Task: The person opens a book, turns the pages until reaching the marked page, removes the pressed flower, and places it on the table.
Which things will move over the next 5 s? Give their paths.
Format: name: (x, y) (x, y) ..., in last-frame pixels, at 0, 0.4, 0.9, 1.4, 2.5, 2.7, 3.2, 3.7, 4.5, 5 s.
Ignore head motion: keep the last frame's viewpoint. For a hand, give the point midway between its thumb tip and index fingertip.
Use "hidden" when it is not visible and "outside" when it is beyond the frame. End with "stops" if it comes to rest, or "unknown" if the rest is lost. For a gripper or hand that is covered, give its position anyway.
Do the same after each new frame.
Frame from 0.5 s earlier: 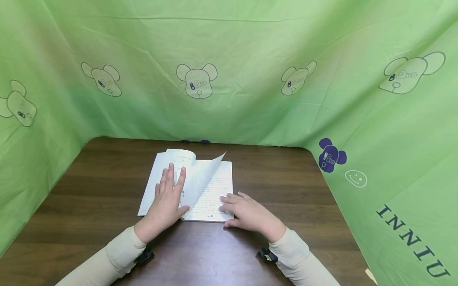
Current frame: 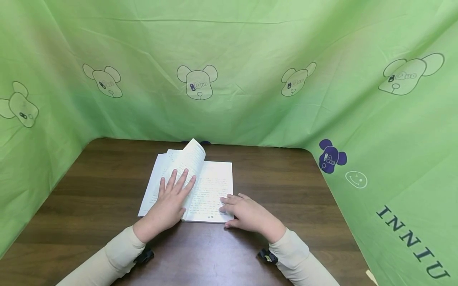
left hand: (200, 193) (201, 196) (198, 205) (201, 206) (204, 208) (203, 205) (201, 189) (199, 190) (199, 193) (197, 197)
right hand: (235, 218) (235, 218) (235, 217) (236, 217) (236, 199) (236, 193) (234, 209) (234, 219) stops

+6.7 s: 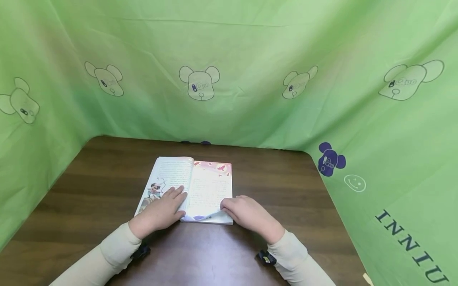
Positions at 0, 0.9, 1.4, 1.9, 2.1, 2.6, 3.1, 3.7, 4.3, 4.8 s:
left hand: (197, 204) (202, 204) (194, 187) (195, 188) (196, 190) (199, 196) (192, 201) (195, 204) (196, 203) (202, 205)
right hand: (236, 211) (235, 195) (232, 207) (233, 220) (234, 220) (233, 221) (234, 220) (234, 220) (235, 217) (237, 207)

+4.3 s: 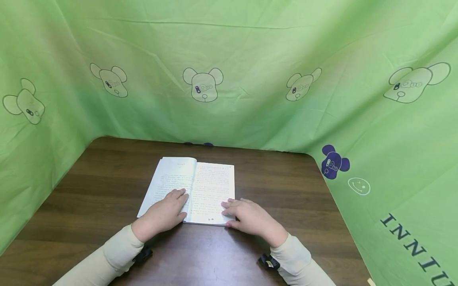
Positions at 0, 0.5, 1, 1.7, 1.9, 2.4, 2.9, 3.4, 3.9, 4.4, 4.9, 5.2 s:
left hand: (198, 204) (204, 207) (204, 207) (203, 195) (201, 191) (198, 190) (199, 194) (200, 197) (197, 203) (200, 205) (205, 208) (205, 211)
right hand: (237, 220) (240, 209) (238, 203) (239, 202) (238, 212) (239, 219) (238, 219) (239, 219) (239, 220) (239, 219) (242, 211) (242, 208)

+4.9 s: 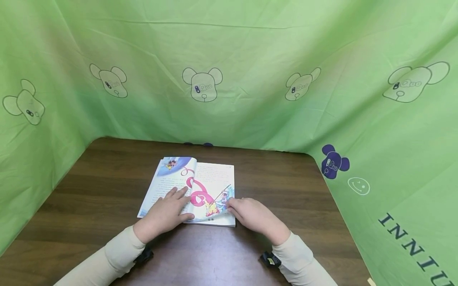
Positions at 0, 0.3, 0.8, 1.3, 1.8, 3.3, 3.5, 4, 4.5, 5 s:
left hand: (204, 208) (205, 211) (205, 206) (200, 189) (199, 190) (198, 204) (201, 206) (206, 215) (206, 210) (200, 191)
right hand: (241, 211) (241, 207) (240, 198) (240, 200) (236, 221) (242, 220) (241, 216) (239, 206) (237, 200) (241, 198)

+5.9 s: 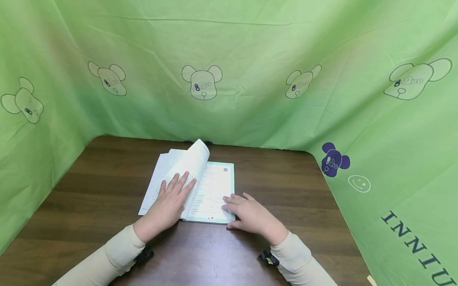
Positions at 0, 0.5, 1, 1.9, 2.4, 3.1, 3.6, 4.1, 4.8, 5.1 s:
left hand: (200, 192) (198, 199) (197, 202) (205, 207) (206, 209) (201, 188) (198, 188) (201, 192) (201, 204) (198, 205)
right hand: (237, 217) (237, 217) (239, 216) (241, 204) (239, 201) (237, 204) (237, 219) stops

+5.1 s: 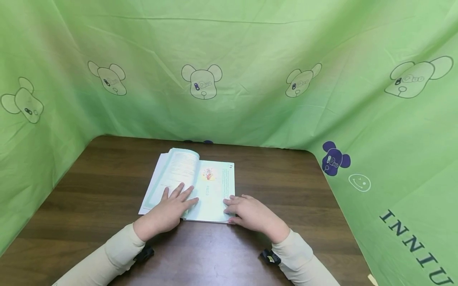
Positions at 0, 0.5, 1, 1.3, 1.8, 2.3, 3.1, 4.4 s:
left hand: (198, 204) (203, 206) (207, 209) (207, 212) (206, 198) (200, 188) (199, 191) (198, 201)
right hand: (239, 217) (242, 214) (240, 203) (238, 201) (239, 194) (235, 216) stops

